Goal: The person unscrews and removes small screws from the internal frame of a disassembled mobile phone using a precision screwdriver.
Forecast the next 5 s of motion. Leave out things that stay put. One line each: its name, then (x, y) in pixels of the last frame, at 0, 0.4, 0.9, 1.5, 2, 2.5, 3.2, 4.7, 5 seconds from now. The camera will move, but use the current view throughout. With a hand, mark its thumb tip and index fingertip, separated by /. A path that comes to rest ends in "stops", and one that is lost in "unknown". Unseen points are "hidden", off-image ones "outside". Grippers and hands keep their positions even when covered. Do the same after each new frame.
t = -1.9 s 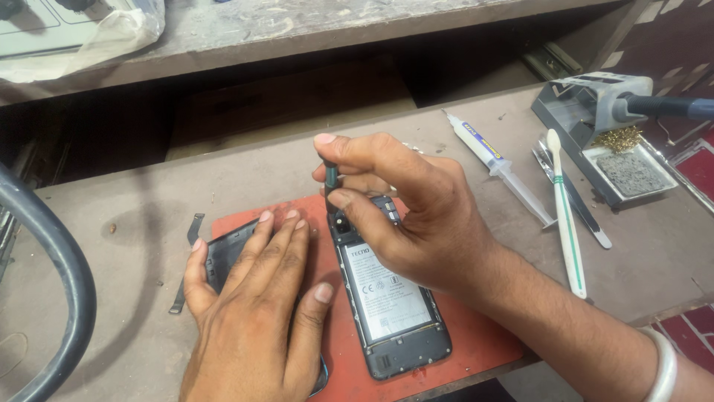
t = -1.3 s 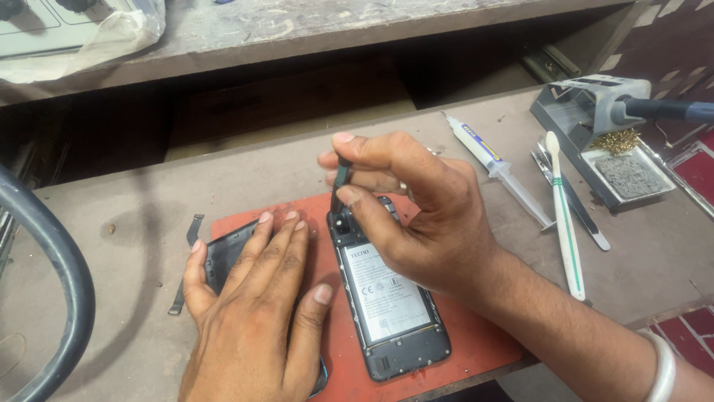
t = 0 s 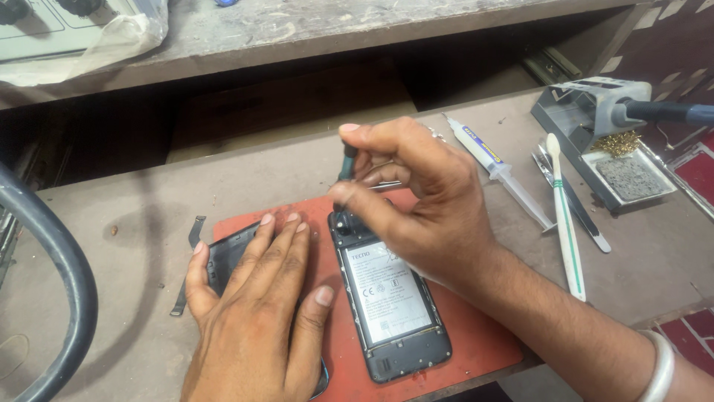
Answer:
black and teal precision screwdriver: (345, 176) (342, 175) (370, 154) (365, 155) (366, 162) (368, 158) (368, 158) (366, 179) (368, 181)
right hand: (340, 184)/(336, 135) (351, 198)/(342, 134) (375, 168)/(377, 107) (371, 171)/(373, 110) (372, 170)/(372, 125) (361, 161)/(367, 113) (362, 164)/(364, 120) (365, 198)/(363, 130) (356, 195)/(362, 139)

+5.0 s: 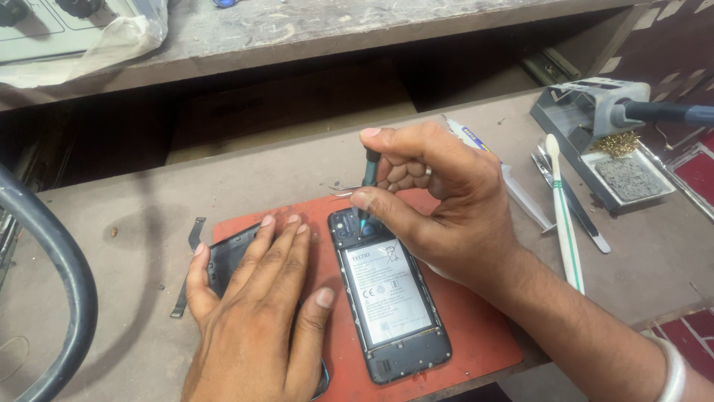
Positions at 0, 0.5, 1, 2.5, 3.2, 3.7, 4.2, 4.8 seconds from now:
black and teal precision screwdriver: (368, 183) (369, 186) (372, 186) (386, 170) (412, 161) (409, 167) (412, 168) (398, 176)
right hand: (357, 197)/(363, 141) (367, 206)/(370, 154) (382, 193)/(375, 150) (382, 180)/(385, 117) (414, 163)/(414, 114) (390, 169)/(404, 121) (388, 172)/(411, 131) (389, 179)/(393, 146)

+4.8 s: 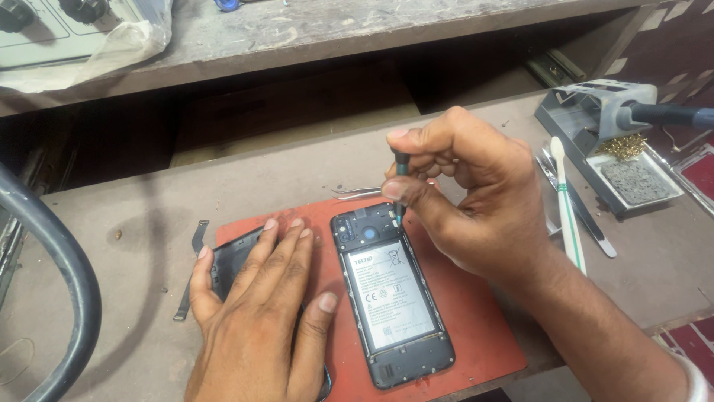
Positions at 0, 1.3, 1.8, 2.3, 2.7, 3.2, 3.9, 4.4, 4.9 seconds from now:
black and teal precision screwdriver: (400, 182) (418, 181) (421, 178) stops
left hand: (321, 292)/(297, 237) (320, 291)/(297, 238) (325, 297)/(298, 239) (327, 291)/(302, 234) (224, 349)/(234, 287) (294, 383)/(229, 295) (228, 319)/(219, 267) (255, 332)/(224, 276) (263, 342)/(230, 284)
right hand: (392, 185)/(396, 151) (415, 175)/(422, 138) (424, 184)/(432, 142) (433, 172)/(438, 135) (433, 171)/(440, 132) (438, 172)/(439, 138) (427, 176)/(437, 137) (425, 181)/(436, 140) (429, 174)/(435, 134)

